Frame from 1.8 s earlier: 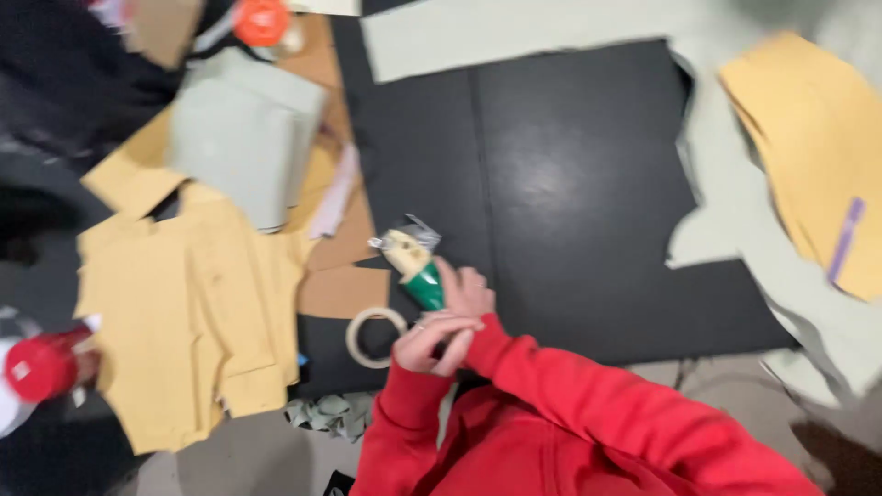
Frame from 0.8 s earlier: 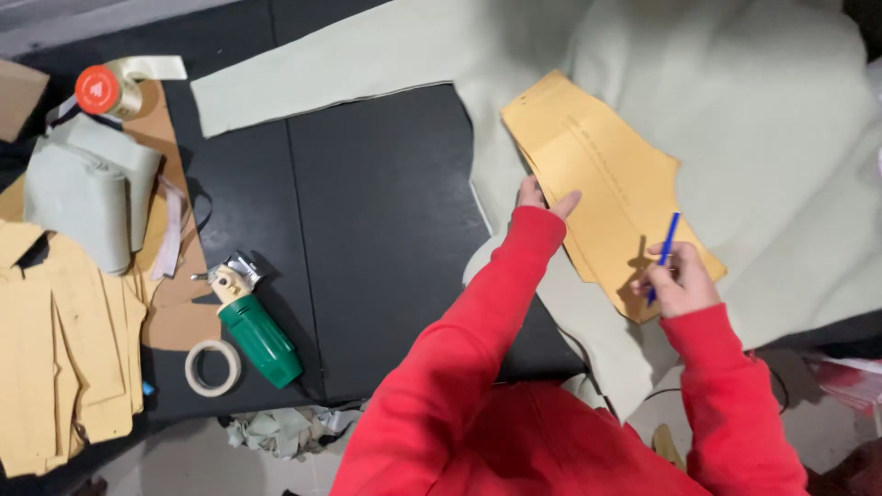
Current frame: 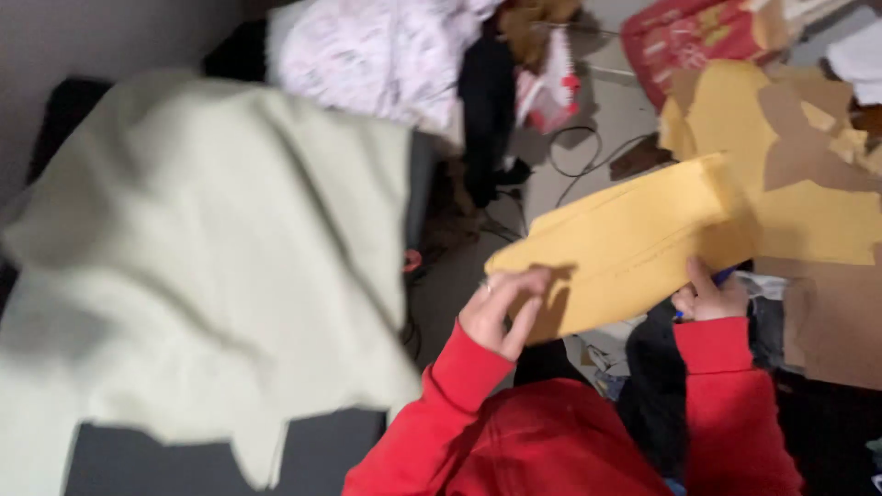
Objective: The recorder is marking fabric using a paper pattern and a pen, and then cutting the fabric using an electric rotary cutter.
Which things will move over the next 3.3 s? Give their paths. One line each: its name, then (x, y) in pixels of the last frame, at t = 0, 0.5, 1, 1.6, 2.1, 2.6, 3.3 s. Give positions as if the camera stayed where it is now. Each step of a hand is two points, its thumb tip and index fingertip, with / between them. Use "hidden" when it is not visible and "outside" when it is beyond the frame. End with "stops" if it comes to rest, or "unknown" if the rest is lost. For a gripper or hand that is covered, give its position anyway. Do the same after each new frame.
blue ballpoint pen: hidden hidden (653, 215) (483, 161) (456, 226) (312, 305) (305, 302)
bunch of yellow paper patterns: (627, 248) (668, 264) (709, 251) hidden hidden hidden hidden
large pale green fabric: (220, 262) (220, 262) (220, 262) (283, 242) (191, 399) (180, 401) (158, 466)
left hand: (532, 305)/(535, 277) (550, 349)/(556, 326) (421, 286)/(415, 262) (278, 348)/(254, 364) outside outside outside
right hand: (688, 266)/(699, 258) (743, 261)/(727, 274) (640, 211)/(618, 212) (482, 141)/(480, 144) (464, 182)/(458, 185) (372, 279)/(372, 234) (360, 277)/(358, 229)

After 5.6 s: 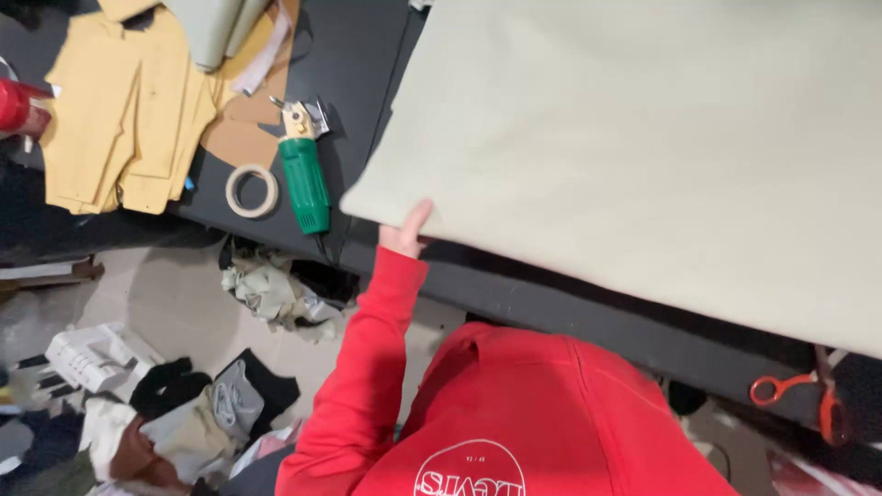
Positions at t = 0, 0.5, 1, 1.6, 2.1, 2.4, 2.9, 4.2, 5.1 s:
blue ballpoint pen: hidden hidden (825, 255) (501, 165) (426, 132) (433, 132) (419, 131) (417, 128) (472, 148)
large pale green fabric: (648, 138) (623, 170) (509, 85) stops
long yellow paper trouser pattern: hidden hidden hidden hidden hidden hidden hidden (220, 108) (167, 129)
left hand: (421, 203)/(412, 184) (393, 232)/(374, 224) (494, 241)/(458, 200) (300, 240)/(300, 238) (222, 150)/(197, 143) (231, 143)/(203, 140) (212, 153)/(169, 135) (210, 177)/(205, 174) (213, 146)/(209, 144)

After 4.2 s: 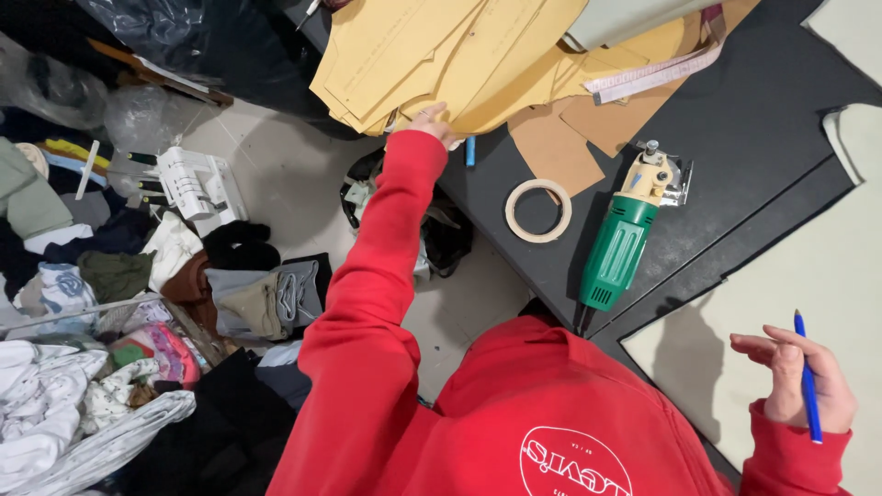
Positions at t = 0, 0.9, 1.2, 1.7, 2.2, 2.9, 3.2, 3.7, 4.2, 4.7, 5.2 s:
blue ballpoint pen: (808, 378) (871, 473) outside outside outside outside outside outside outside outside outside
yellow paper trouser pattern: hidden (540, 154) (582, 225) (770, 436) outside (762, 453) (763, 458) (758, 453) (757, 451) (752, 451) (779, 462)
yellow paper trouser pattern with pocket cutout: hidden hidden (576, 144) (583, 196) stops
long yellow paper trouser pattern: (503, 62) (474, 96) (475, 120) stops
left hand: (449, 141)/(446, 132) (552, 201)/(539, 182) (568, 201)/(569, 194) outside/(854, 494) (633, 407)/(616, 385) (630, 350)/(611, 346) (632, 349)/(610, 344) (631, 349)/(607, 346) (629, 341)/(609, 339) (629, 356)/(643, 348) (678, 421)/(697, 361)
right hand: (789, 343)/(771, 342) (848, 432)/(824, 413) (864, 483)/(841, 460) outside outside outside outside outside outside outside outside

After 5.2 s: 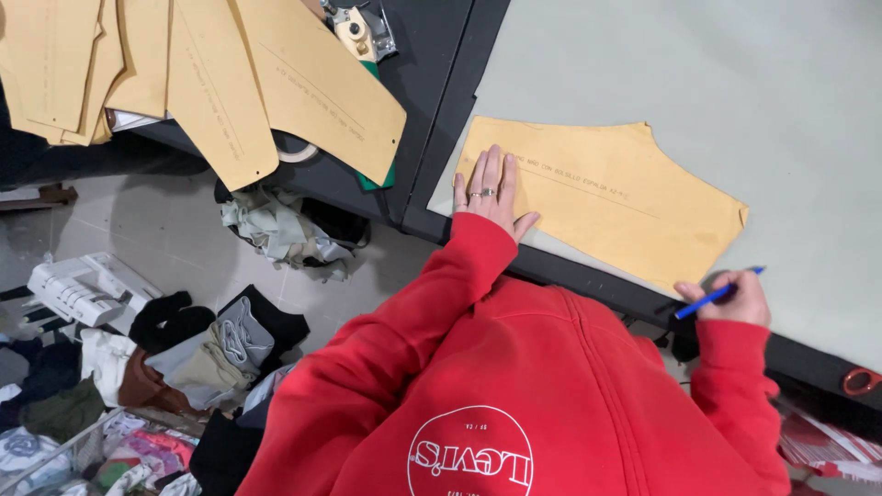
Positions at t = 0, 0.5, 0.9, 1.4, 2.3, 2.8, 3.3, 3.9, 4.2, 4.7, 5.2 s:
blue ballpoint pen: (717, 293) (599, 143) (537, 120) (715, 137) (780, 238) (789, 253) (724, 328) (566, 208) (541, 211) (743, 304) (788, 246)
left hand: (537, 215)/(509, 155) (543, 216)/(517, 156) (534, 203)/(520, 153) (545, 205)/(524, 158) (620, 191)/(638, 156) (697, 270)/(746, 219) (695, 289)/(752, 216) (490, 186)/(488, 183) (464, 184)/(465, 181) (470, 183)/(474, 179) (434, 200)/(427, 175)
right hand: (684, 286)/(721, 292) (574, 132)/(581, 121) (514, 118)/(519, 110) (679, 126)/(686, 125) (759, 217)/(763, 216) (782, 236)/(796, 229) (720, 313)/(735, 303) (559, 212)/(550, 203) (535, 221)/(523, 215) (730, 304)/(720, 295) (816, 242)/(800, 254)

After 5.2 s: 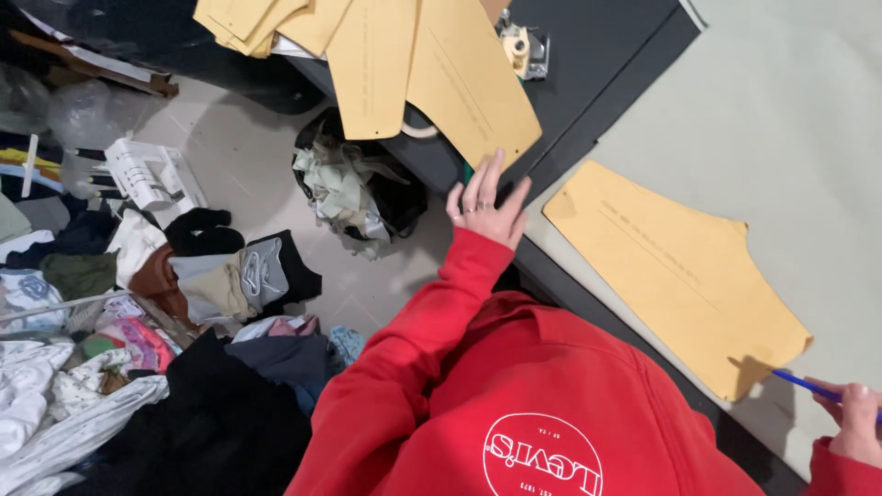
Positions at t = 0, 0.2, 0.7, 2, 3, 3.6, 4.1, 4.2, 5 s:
blue ballpoint pen: (827, 393) (822, 373) (820, 268) outside outside outside outside outside (738, 84)
yellow paper trouser pattern with pocket cutout: (466, 69) (467, 69) (707, 155) (787, 187) (783, 188) (786, 181) stops
left hand: (524, 210)/(531, 185) (515, 191)/(513, 159) (737, 292)/(783, 282) (740, 202)/(757, 129) (744, 200)/(764, 129) (744, 196)/(765, 125) (745, 195)/(767, 125) (745, 196)/(767, 126) (735, 193)/(736, 139)
right hand: (857, 400)/(836, 406) (847, 371)/(823, 377) (807, 246)/(790, 264) outside outside outside outside outside (728, 92)/(723, 90)

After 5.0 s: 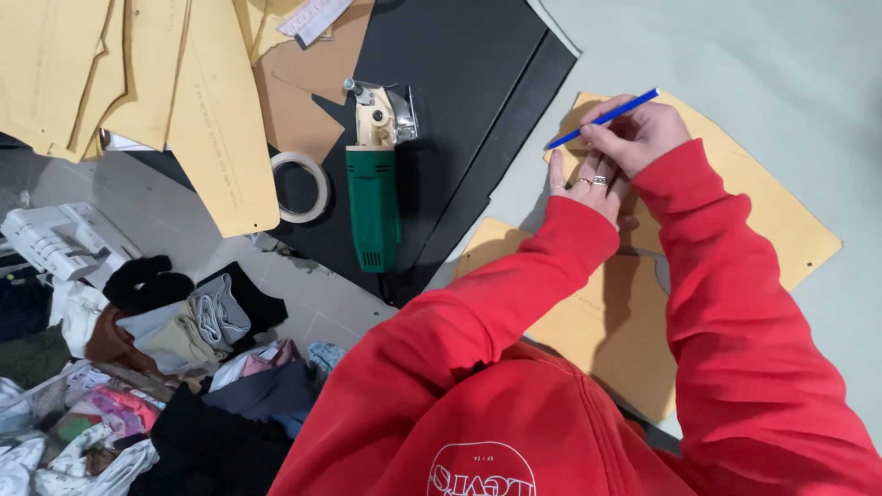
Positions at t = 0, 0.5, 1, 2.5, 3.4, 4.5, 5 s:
blue ballpoint pen: (602, 118) (667, 68) (729, 87) (859, 316) (689, 251) (645, 211) (651, 256)
left hand: (630, 217)/(624, 157) (635, 219)/(638, 146) (637, 223)/(644, 146) (779, 278)/(838, 245) (621, 239)/(636, 226) (562, 151)/(568, 153) (562, 149)/(568, 151)
right hand: (591, 130)/(588, 125) (647, 71)/(652, 64) (711, 87)/(719, 81) (855, 311)/(876, 298) (680, 255)/(670, 244) (643, 215)/(638, 203) (637, 250)/(633, 239)

